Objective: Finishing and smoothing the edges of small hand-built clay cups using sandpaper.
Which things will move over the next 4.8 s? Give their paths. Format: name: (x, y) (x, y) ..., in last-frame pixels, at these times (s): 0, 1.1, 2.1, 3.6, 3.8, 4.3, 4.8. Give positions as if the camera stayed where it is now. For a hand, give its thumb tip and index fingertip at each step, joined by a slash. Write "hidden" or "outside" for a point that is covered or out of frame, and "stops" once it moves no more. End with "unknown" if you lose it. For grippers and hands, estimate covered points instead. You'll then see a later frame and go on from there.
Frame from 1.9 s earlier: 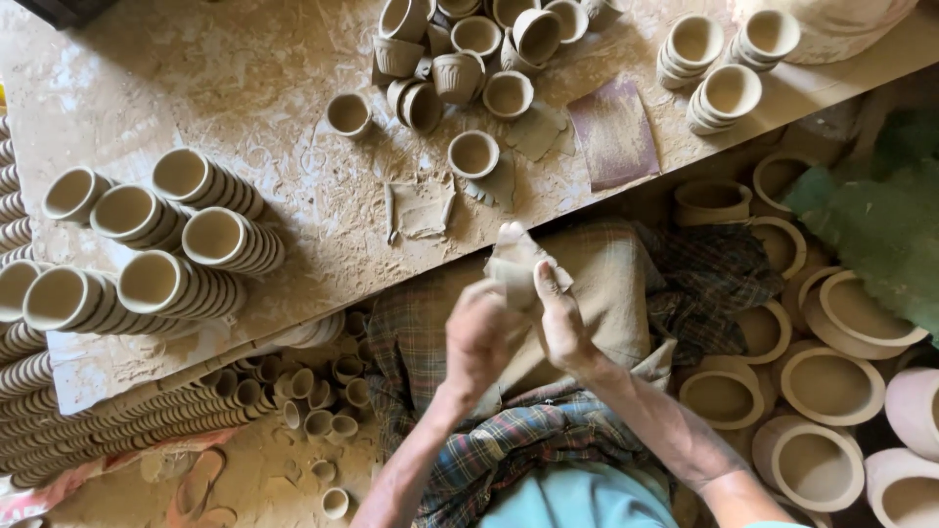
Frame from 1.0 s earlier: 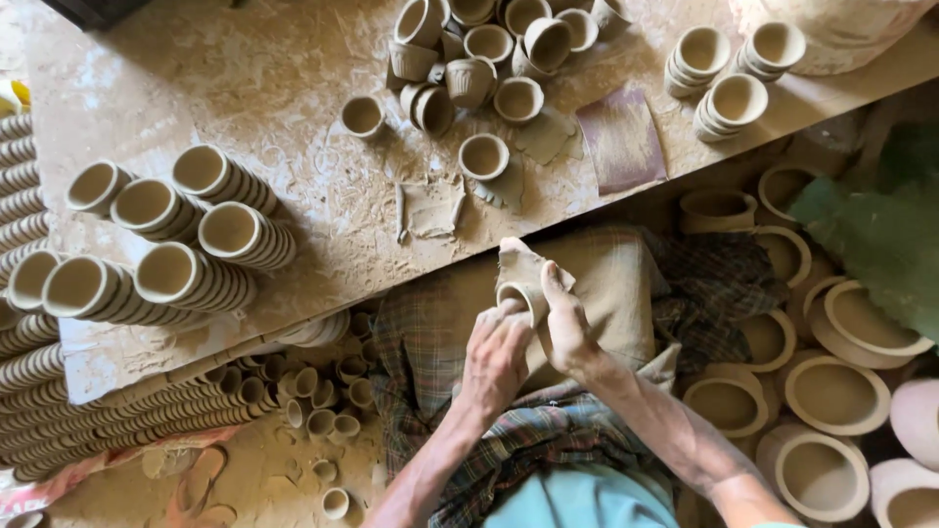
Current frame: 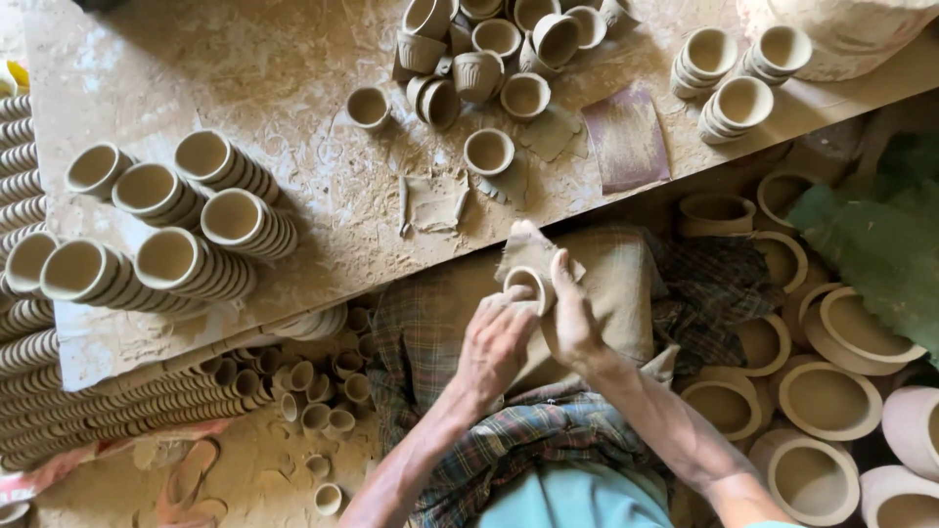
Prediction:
small clay cup: (527, 290) (501, 273) (494, 281) (463, 307) (460, 308) (463, 316) (448, 326)
worn beige sandpaper sheet: (531, 254) (528, 253) (525, 253) (537, 273) (573, 282) (613, 356) (621, 348)
left hand: (530, 316)/(537, 301) (517, 307)/(515, 288) (480, 298)/(494, 287) (439, 287)/(469, 288) (463, 295)/(459, 285) (458, 304)/(464, 294) (430, 304)/(453, 305)
right hand: (565, 248)/(520, 244) (553, 256)/(509, 249) (554, 246)/(514, 234) (577, 287)/(571, 316) (610, 287)/(612, 319) (616, 355)/(614, 343) (511, 386)/(507, 352)

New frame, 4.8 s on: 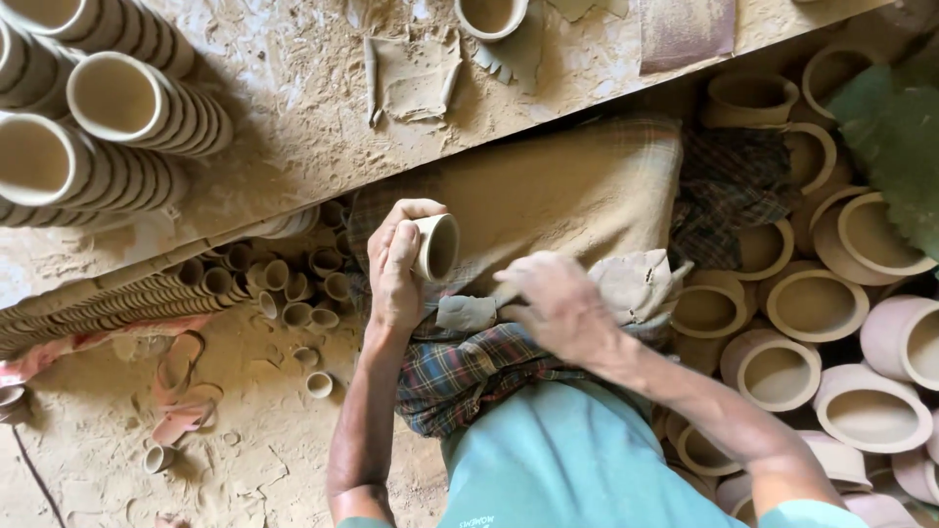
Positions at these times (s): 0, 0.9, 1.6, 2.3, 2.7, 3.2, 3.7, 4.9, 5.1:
small clay cup: (433, 246) (457, 236) (459, 232) (469, 219) (465, 206) (471, 201) (472, 189) (502, 186) (499, 163)
small gray sandpaper piece: (465, 312) (485, 247) (484, 241) hidden hidden hidden hidden (541, 197) hidden
left hand: (409, 220)/(439, 218) (422, 194)/(470, 206) (430, 188)/(473, 202) (445, 176)/(479, 188) (437, 163)/(478, 178) (440, 165)/(480, 178) (443, 152)/(478, 164) (500, 188)/(500, 166) (499, 156)/(509, 146)
right hand: (505, 311)/(503, 273) (494, 264)/(494, 254) (506, 246)/(486, 237) (481, 251)/(463, 238) (472, 255)/(461, 226) (479, 256)/(464, 233) (476, 243)/(469, 229) (549, 156)/(524, 175) (513, 198)/(517, 201)

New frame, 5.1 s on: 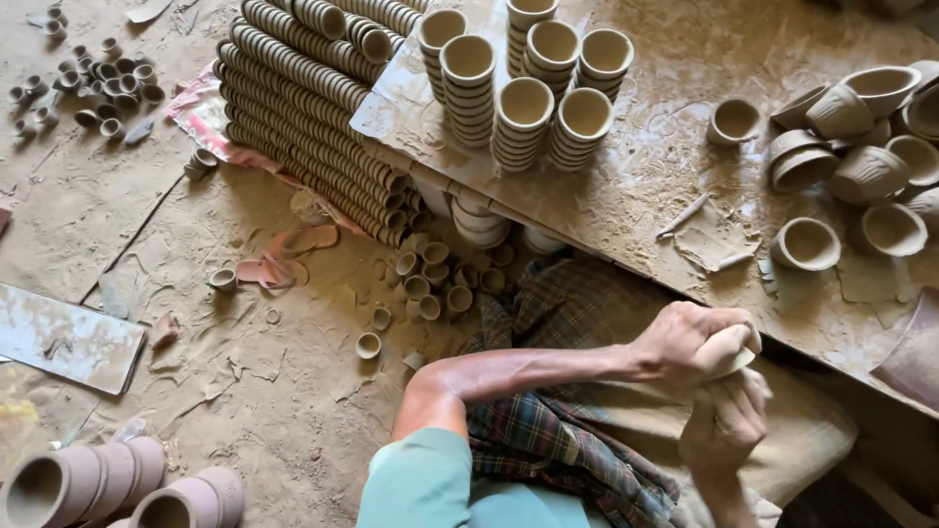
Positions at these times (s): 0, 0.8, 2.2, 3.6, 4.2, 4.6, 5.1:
small clay cup: (734, 353) (742, 373) (732, 351) (705, 341) (728, 376) (725, 378) (711, 347)
small gray sandpaper piece: hidden hidden hidden (711, 354) (720, 364) (727, 371) (736, 380)
left hand: (741, 350)/(750, 352) (753, 349)/(755, 358) (738, 333)/(745, 347) (725, 299)/(726, 331) (741, 361)/(749, 367) (745, 359)/(747, 364) (732, 315)/(738, 344)
right hand: (715, 381)/(708, 385) (701, 395)/(709, 389) (692, 388)/(686, 366) (722, 382)/(717, 358) (693, 399)/(670, 403) (735, 398)/(699, 389) (726, 404)/(734, 384)

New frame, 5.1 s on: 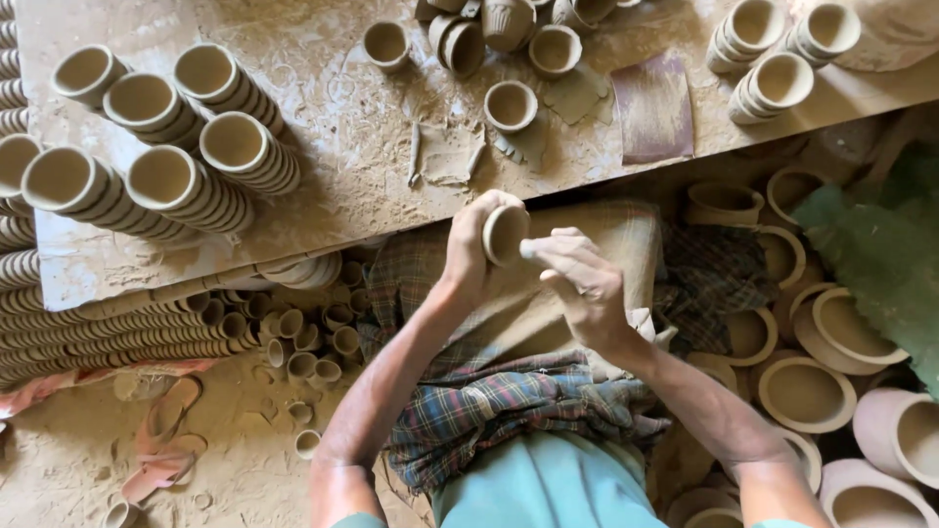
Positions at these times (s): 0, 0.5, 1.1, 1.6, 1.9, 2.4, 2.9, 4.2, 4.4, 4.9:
small clay cup: (505, 235) (509, 252) (507, 243) (508, 247) (513, 251) (518, 252) (534, 240) (539, 238) (540, 272) (516, 257)
small gray sandpaper piece: (530, 249) hidden hidden hidden (531, 266) hidden hidden hidden (562, 281) (547, 270)
left hand: (494, 200)/(519, 215) (504, 213)/(521, 233) (494, 219)/(513, 228) (499, 220)/(521, 228) (516, 237)/(519, 228) (498, 211)/(515, 219) (522, 202)/(528, 219) (526, 204)/(537, 218) (541, 278)/(545, 264) (510, 213)/(526, 234)
right hand: (540, 272)/(531, 254) (503, 286)/(504, 272) (506, 278)/(505, 265) (518, 264)/(509, 257) (531, 299)/(522, 317) (520, 285)/(504, 299) (533, 283)/(522, 297) (542, 279)/(527, 293) (570, 243)/(538, 252) (523, 278)/(516, 274)

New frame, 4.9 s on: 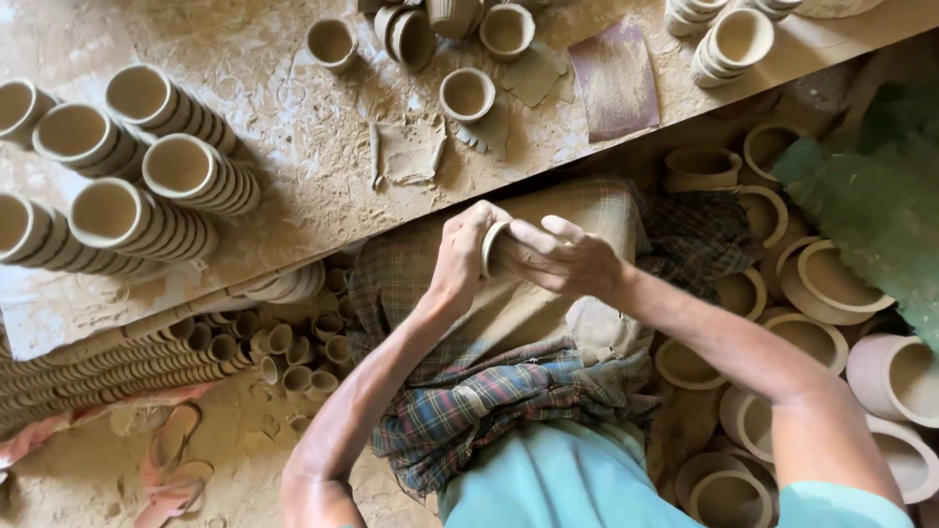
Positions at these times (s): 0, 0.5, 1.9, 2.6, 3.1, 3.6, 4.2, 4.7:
small clay cup: (497, 249) (494, 240) (484, 278) (483, 260) (490, 248) (483, 236) (502, 236) (494, 235)
left hand: (487, 204)/(506, 224) (510, 220)/(497, 211) (474, 236)/(495, 258) (471, 219)/(492, 239) (478, 217)/(492, 232) (465, 205)/(485, 215) (500, 229)/(494, 213) (478, 213)/(499, 217)
right hand: (506, 270)/(499, 266) (534, 239)/(507, 239) (496, 309)/(476, 296) (496, 294)/(476, 277) (490, 284)/(482, 277) (501, 282)/(489, 275) (492, 279)/(491, 267) (496, 265)/(484, 254)

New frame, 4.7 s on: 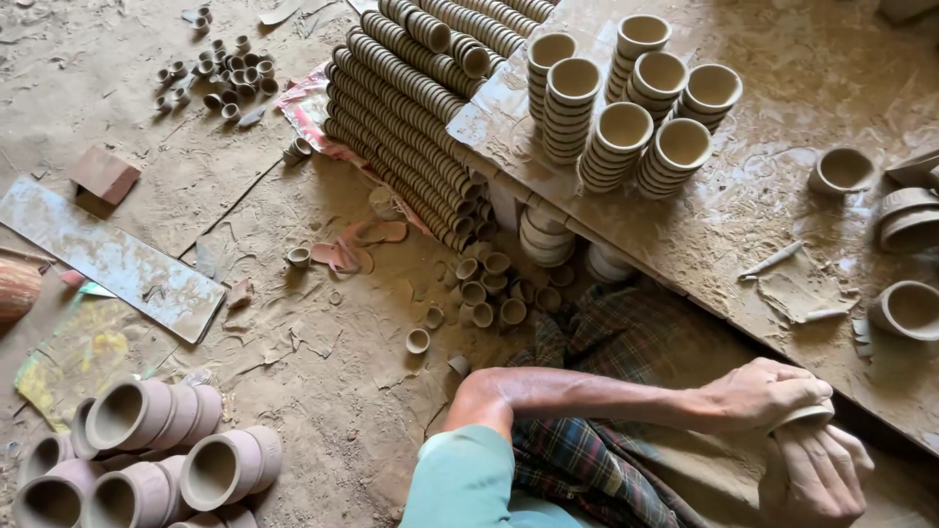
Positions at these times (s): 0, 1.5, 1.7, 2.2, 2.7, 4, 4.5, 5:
small clay cup: (803, 417) (797, 436) (799, 437) (804, 436) (786, 443) (796, 383) (812, 421) (800, 433)
small gray sandpaper piece: hidden hidden hidden hidden (753, 462) hidden hidden (811, 465)
left hand: (823, 391)/(822, 412) (822, 408)/(816, 431) (820, 426)/(821, 425) (837, 410)/(829, 430) (813, 450)/(821, 443) (828, 338)/(829, 375) (845, 414)/(853, 414) (835, 427)/(838, 416)
right hand: (787, 436)/(788, 418) (774, 474)/(768, 458) (784, 472)/(763, 463) (788, 461)/(765, 456) (778, 474)/(735, 466) (833, 456)/(840, 427) (804, 440)/(758, 440) (844, 449)/(804, 431)

